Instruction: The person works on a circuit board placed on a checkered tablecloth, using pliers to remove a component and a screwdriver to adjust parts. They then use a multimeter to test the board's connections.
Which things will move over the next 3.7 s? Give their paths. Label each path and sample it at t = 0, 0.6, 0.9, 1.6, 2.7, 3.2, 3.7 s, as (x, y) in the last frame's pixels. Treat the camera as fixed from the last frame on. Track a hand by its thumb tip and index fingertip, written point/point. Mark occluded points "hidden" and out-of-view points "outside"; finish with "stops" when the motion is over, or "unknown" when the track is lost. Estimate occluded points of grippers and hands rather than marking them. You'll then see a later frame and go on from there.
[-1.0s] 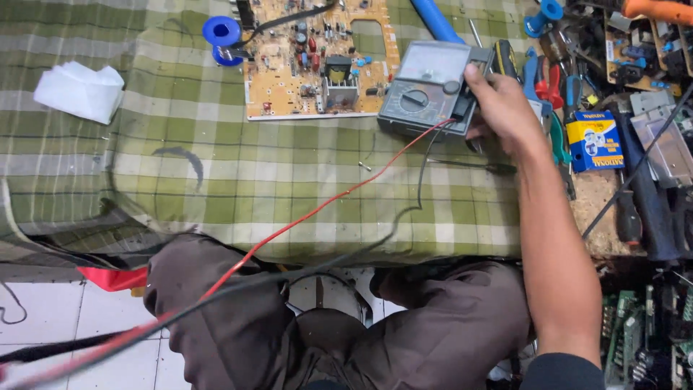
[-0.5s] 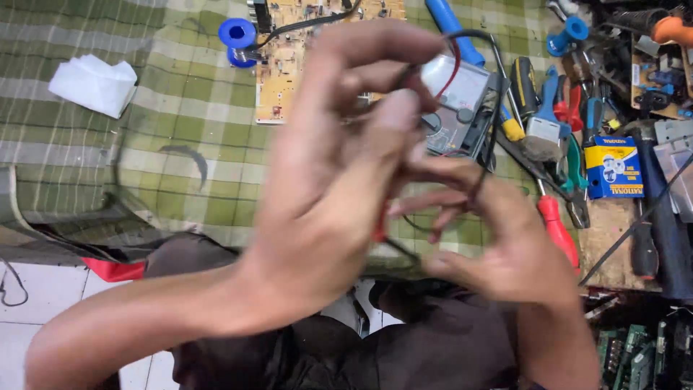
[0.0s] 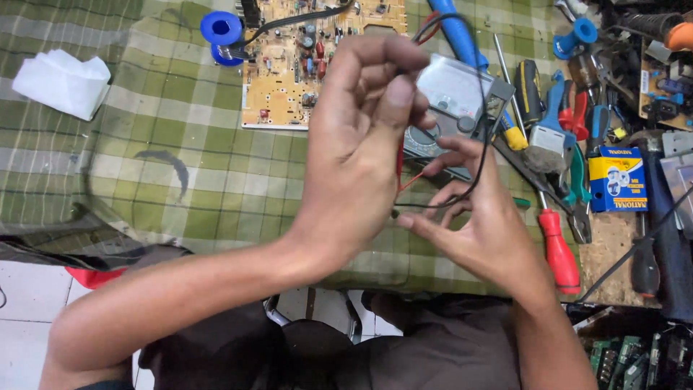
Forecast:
red test probe with lead: (400, 157) (371, 177) (368, 129) (414, 169) (341, 139) (337, 132) (336, 132)
black test probe with lead: (398, 212) hidden hidden (442, 226) (432, 165) (420, 170) (418, 171)
left hand: (408, 81)/(417, 62) (375, 123)/(388, 118) (379, 127)/(389, 112) (425, 183)/(443, 138) (353, 143)/(344, 124) (347, 133)/(336, 117) (346, 134)/(337, 115)
right hand: (402, 221)/(439, 148) (385, 223)/(389, 187) (394, 238)/(391, 237) (435, 249)/(409, 239) (413, 169)/(428, 165) (401, 175)/(414, 174) (400, 176)/(413, 174)

